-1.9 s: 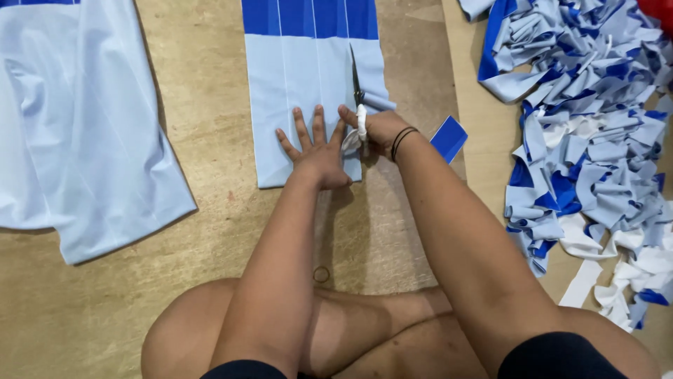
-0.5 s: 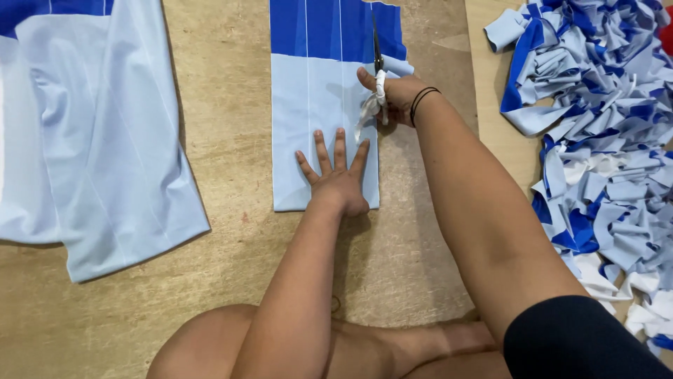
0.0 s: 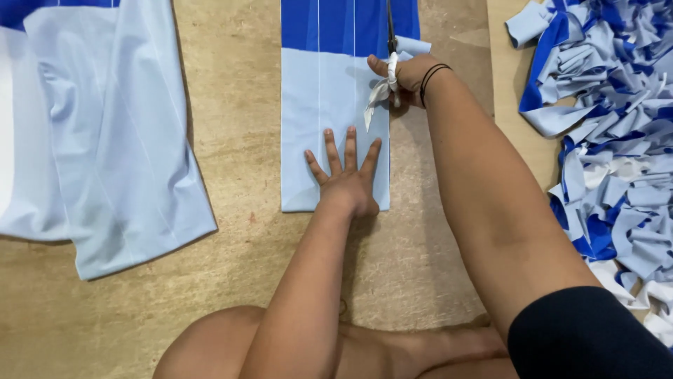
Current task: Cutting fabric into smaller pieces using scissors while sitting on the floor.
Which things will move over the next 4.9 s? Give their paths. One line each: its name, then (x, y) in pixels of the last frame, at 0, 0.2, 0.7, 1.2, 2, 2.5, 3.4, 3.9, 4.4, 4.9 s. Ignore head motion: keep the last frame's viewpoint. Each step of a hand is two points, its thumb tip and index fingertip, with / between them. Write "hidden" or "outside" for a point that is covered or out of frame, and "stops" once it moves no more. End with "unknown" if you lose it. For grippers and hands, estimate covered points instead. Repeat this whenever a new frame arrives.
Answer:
scissors with white-wrapped handles: (392, 47) (392, 33) (527, 117) (584, 191) (396, 310) (386, 294) (382, 279) (383, 262) (383, 236) (385, 214)
two-tone blue fabric panel: (334, 95) (334, 95) (334, 95) (334, 95) (348, 90) stops
two-tone blue fabric strip: (410, 44) (410, 44) (520, 156) (541, 243) stops
left hand: (365, 209)/(377, 138) (365, 212)/(378, 138) (374, 214)/(384, 138) (384, 213)/(388, 136) (355, 221)/(350, 177) (358, 217)/(352, 173) (361, 223)/(355, 170) (362, 226)/(354, 172) (360, 226)/(350, 168) (356, 221)/(347, 166)
right hand: (367, 55)/(382, 76) (365, 44)/(387, 72) (500, 128)/(513, 151) (579, 187)/(541, 211) (378, 332)/(390, 348) (368, 308)/(374, 331) (355, 294)/(368, 315) (355, 277)/(373, 298) (358, 251)/(374, 275) (359, 229)/(366, 243)

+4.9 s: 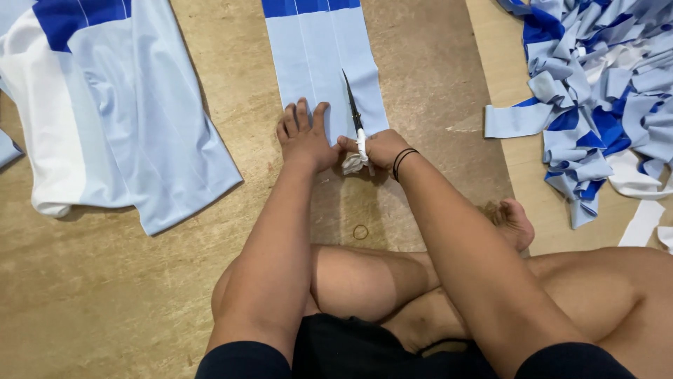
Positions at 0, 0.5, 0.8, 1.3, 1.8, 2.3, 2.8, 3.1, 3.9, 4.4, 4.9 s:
scissors with white-wrapped handles: (359, 124) (353, 108) (350, 91) (343, 77) (338, 53) (326, 29) (320, 9) outside (384, 7) (490, 126) (471, 127)
two-tone blue fabric panel: (310, 58) (310, 58) (310, 58) (310, 58) (310, 58) (310, 58) (310, 58) (310, 58) (310, 58) (310, 58) (287, 53)
two-tone blue fabric strip: (357, 57) (357, 57) (357, 57) (357, 57) (357, 57) (357, 57) (357, 57) (357, 57) outside (514, 137) (514, 137)
left hand: (343, 145)/(322, 102) (341, 147)/(321, 102) (340, 147)/(322, 102) (345, 146)/(318, 102) (345, 148)/(319, 102) (342, 145)/(315, 101) (339, 144)/(313, 99) (339, 146)/(315, 100) (347, 145)/(317, 102) (347, 151)/(320, 104) (333, 153)/(332, 148)
right hand: (338, 141)/(354, 158) (334, 125)/(354, 142) (330, 105)/(352, 127) (324, 91)/(346, 111) (317, 64)/(341, 84) (305, 44)/(331, 63) (297, 20)/(323, 38) (297, 9)/(323, 30) (365, 20)/(378, 37) (469, 129)/(483, 152) (445, 142)/(472, 156)

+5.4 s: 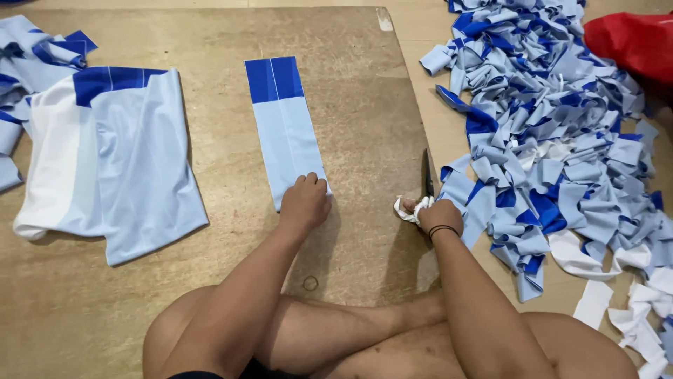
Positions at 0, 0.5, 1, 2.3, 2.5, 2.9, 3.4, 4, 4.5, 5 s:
scissors with white-wrapped handles: (428, 191) (356, 178) (360, 188) (332, 233) (331, 230) (328, 221) (322, 204) (317, 193) (313, 172) (308, 161)
left hand: (326, 200)/(320, 191) (292, 206)/(273, 206) (298, 207)/(275, 207) (310, 207)/(290, 163) stops
right hand: (406, 204)/(432, 215) (334, 197)/(350, 211) (336, 207)/(357, 223) (318, 252)/(336, 265) (316, 249)/(335, 263) (312, 238)/(331, 252) (307, 223)/(328, 240) (297, 207)/(316, 219) (297, 188)/(319, 203) (291, 175)/(314, 191)

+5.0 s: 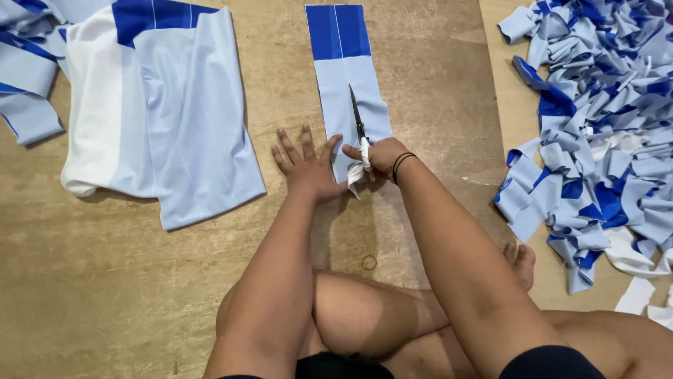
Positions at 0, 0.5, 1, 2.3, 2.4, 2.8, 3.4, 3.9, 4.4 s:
scissors with white-wrapped handles: (361, 132) (358, 118) (358, 107) (346, 69) (344, 63) (344, 56) (342, 47) (474, 85) (533, 149)
two-tone blue fabric strip: (365, 89) (365, 89) (365, 89) (365, 89) (365, 89) (365, 89) (365, 89) (489, 77) (550, 145)
left hand: (355, 186)/(337, 136) (355, 192)/(336, 139) (358, 197)/(336, 144) (355, 195)/(338, 142) (356, 195)/(339, 142) (356, 193)/(339, 139) (357, 195)/(339, 141) (359, 199)/(339, 146) (350, 203)/(334, 151)
right hand: (342, 146)/(362, 165) (340, 129)/(359, 148) (337, 120)/(356, 138) (326, 79)/(347, 100) (325, 75)/(346, 96) (324, 68)/(347, 90) (322, 63)/(347, 80) (450, 92)/(457, 109) (509, 142)/(517, 169)

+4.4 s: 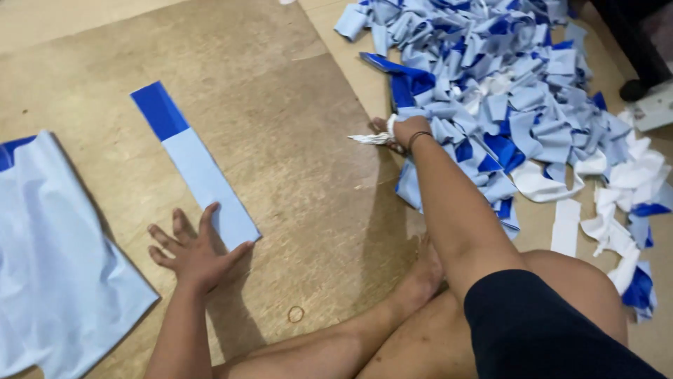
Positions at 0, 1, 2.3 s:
scissors with white-wrapped handles: (393, 118) (326, 160) (317, 203)
two-tone blue fabric panel: (196, 165) (196, 165) (212, 153)
two-tone blue fabric strip: (408, 107) (385, 138) (385, 138)
left hand: (252, 246)/(213, 206) (239, 252)/(199, 210) (226, 254)/(158, 225)
right hand: (373, 120)/(394, 140) (331, 174)/(339, 174) (255, 144)/(257, 137)

